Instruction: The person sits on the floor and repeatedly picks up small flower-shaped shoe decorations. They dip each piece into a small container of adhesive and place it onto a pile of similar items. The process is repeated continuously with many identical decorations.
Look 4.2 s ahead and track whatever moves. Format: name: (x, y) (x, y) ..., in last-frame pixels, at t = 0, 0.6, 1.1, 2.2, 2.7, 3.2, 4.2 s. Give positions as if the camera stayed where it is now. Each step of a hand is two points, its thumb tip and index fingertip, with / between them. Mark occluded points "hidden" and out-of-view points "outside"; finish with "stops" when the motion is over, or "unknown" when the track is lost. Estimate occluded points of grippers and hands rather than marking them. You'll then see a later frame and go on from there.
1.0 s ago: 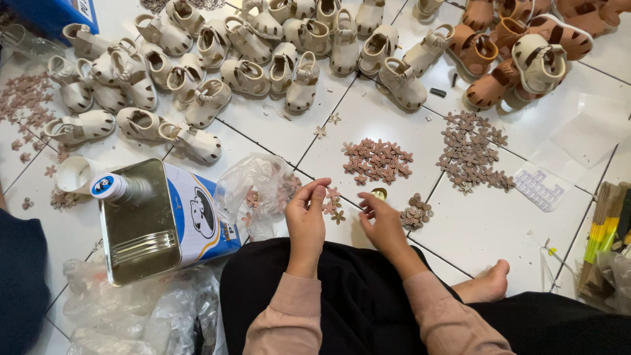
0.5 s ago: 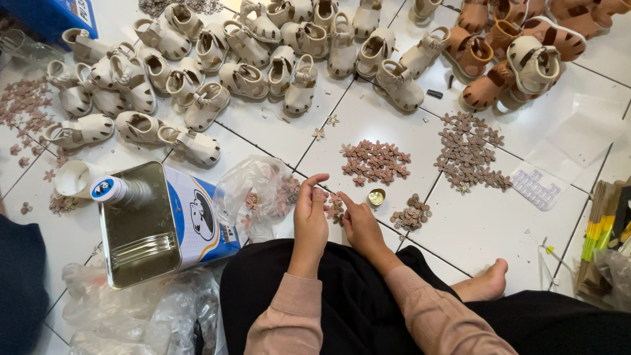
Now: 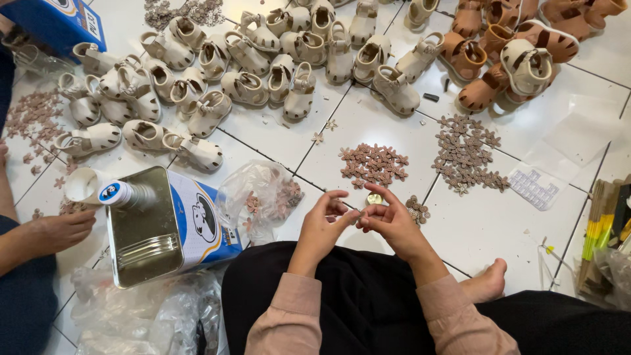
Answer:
small pink flower decoration: (359, 216) (348, 195) (352, 196) (358, 203) stops
left hand: (351, 209)/(348, 201) (339, 195)/(344, 195) (347, 196)/(347, 195) (352, 200)/(353, 194) (356, 201)/(358, 195) (360, 200)/(360, 195) (353, 200)/(350, 188)
right hand: (363, 221)/(364, 186) (367, 210)/(375, 195) (368, 205)/(371, 193) (371, 205)/(374, 193) (397, 201)/(390, 187) (388, 217)/(375, 199) (378, 215)/(371, 199)

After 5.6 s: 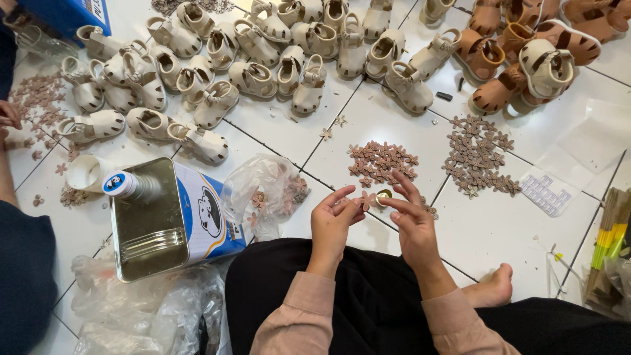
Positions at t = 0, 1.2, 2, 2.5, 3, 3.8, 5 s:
left hand: (357, 200)/(355, 188) (360, 200)/(355, 185) (359, 202)/(354, 187) (359, 201)/(355, 187) (364, 203)/(359, 188) (368, 204)/(362, 189) (369, 205)/(363, 189)
right hand: (392, 218)/(382, 200) (378, 221)/(369, 198) (385, 221)/(375, 202) (385, 222)/(372, 205) (404, 216)/(406, 191) (407, 212)/(415, 180) (415, 199)/(425, 174)

